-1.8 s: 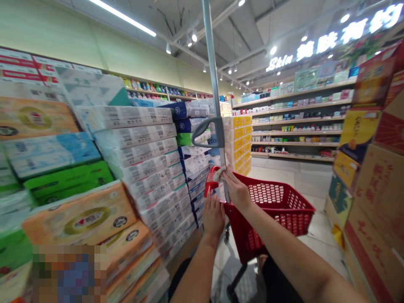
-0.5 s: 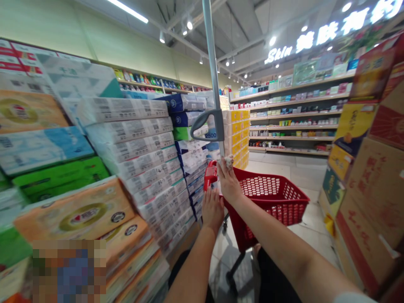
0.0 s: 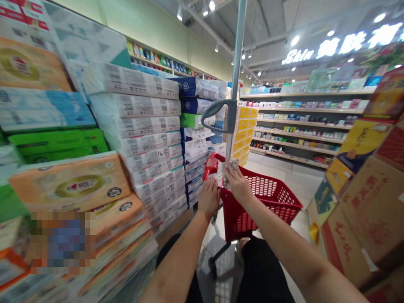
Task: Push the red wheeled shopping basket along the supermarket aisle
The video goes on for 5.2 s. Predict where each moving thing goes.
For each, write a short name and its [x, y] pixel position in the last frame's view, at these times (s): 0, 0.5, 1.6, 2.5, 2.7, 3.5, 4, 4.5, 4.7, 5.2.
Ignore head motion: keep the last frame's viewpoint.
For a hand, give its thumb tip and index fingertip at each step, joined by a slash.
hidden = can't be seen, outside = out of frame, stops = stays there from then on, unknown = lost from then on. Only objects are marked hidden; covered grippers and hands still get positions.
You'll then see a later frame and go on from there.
crumpled white wipe: [229, 170] [229, 172] [229, 177] [227, 192] [228, 195] [226, 168] [224, 187] [226, 205] [225, 200] [225, 216]
right hand: [229, 179]/[224, 168] [230, 182]/[225, 171] [231, 180]/[227, 167] [233, 197]/[225, 187] [228, 202]/[226, 189] [232, 178]/[223, 168] [231, 194]/[221, 188] [229, 210]/[222, 205] [228, 210]/[221, 205] [227, 219]/[220, 215]

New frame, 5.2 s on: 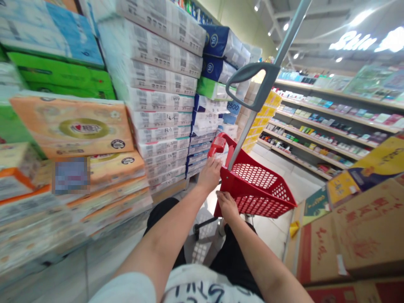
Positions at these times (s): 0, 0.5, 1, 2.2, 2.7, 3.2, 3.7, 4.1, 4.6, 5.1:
red shopping cart with metal pole: [250, 183] [250, 183] [252, 183] [253, 190] [253, 190] [251, 191] [250, 188] [250, 185] [250, 185] [251, 181]
crumpled white wipe: [219, 194] [218, 191] [222, 181] [237, 145] [237, 145] [235, 153] [228, 164] [226, 173] [220, 193] [219, 191]
right hand: [220, 197]/[214, 192] [219, 199]/[215, 193] [223, 186]/[217, 180] [238, 157]/[233, 144] [238, 152]/[233, 139] [238, 156]/[232, 144] [229, 172]/[223, 165] [227, 182]/[221, 175] [221, 197]/[217, 193] [220, 199]/[214, 192]

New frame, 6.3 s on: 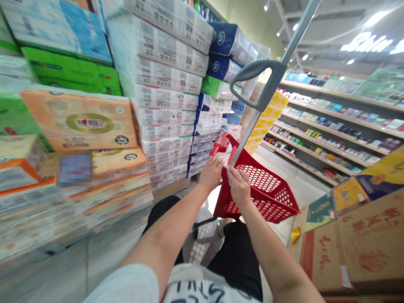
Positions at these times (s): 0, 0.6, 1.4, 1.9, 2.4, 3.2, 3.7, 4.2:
red shopping cart with metal pole: [252, 185] [254, 185] [256, 189] [255, 192] stops
crumpled white wipe: [229, 173] [226, 162] [224, 159] [226, 153] [238, 149] [233, 148] [235, 145] [227, 164]
right hand: [231, 180]/[225, 173] [233, 168]/[226, 162] [230, 162]/[224, 156] [229, 161]/[222, 154] [237, 159]/[231, 151] [235, 157]/[229, 150] [236, 155]/[231, 146] [230, 166]/[225, 160]

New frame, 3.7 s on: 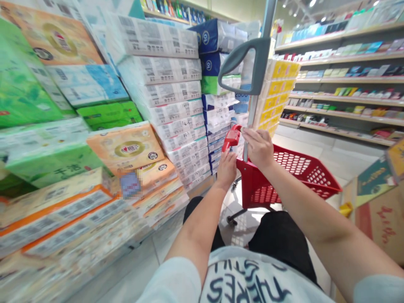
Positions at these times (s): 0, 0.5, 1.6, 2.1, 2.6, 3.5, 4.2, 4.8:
red shopping cart with metal pole: [279, 172] [279, 172] [281, 173] [281, 177] [281, 180] [284, 173] [279, 174] [273, 169]
crumpled white wipe: [243, 133] [241, 151] [243, 168] [241, 162] [238, 168] [238, 158] [253, 171] [247, 178]
left hand: [234, 161]/[239, 155] [233, 162]/[239, 156] [239, 162]/[240, 154] [236, 163]/[236, 156] [237, 167]/[237, 157] [238, 168]/[237, 155] [234, 164]/[234, 153] [243, 163]/[247, 157]
right hand: [247, 141]/[240, 135] [244, 153]/[238, 149] [243, 178]/[236, 170] [246, 156]/[240, 156] [238, 146]/[240, 150] [247, 161]/[239, 157] [257, 172]/[253, 165] [247, 180]/[242, 178]

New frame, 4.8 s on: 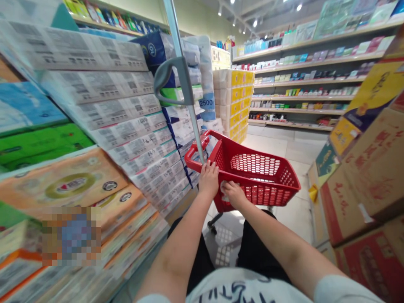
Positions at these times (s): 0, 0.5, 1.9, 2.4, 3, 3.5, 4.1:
crumpled white wipe: [224, 189] hidden [222, 193] [226, 192] [230, 188] [231, 196] [226, 187]
left hand: [216, 175]/[220, 168] [218, 173]/[222, 171] [219, 173]/[221, 171] [219, 173]/[221, 171] [218, 172]/[220, 170] [225, 174]/[227, 167] [224, 166]/[223, 167]

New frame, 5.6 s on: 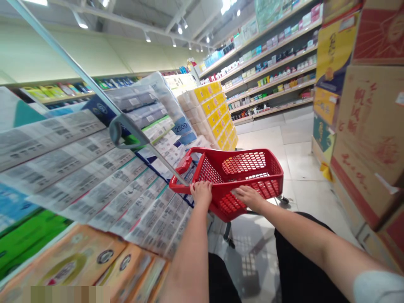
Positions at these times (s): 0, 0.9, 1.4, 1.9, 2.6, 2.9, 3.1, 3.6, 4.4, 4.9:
crumpled white wipe: [234, 192] [217, 193] [216, 186] [220, 188] [219, 188] [215, 189] [216, 190] [218, 205] [217, 197] [219, 201]
left hand: [211, 182]/[211, 185] [207, 187]/[208, 192] [204, 184]/[205, 190] [205, 185]/[206, 191] stops
right hand: [240, 200]/[236, 199] [222, 192]/[215, 188] [219, 187]/[217, 183] [222, 190]/[217, 186] [223, 190]/[218, 183] [221, 202]/[212, 196] [221, 203]/[215, 202] [221, 213]/[220, 213] [221, 208]/[216, 207] [222, 209]/[218, 208]

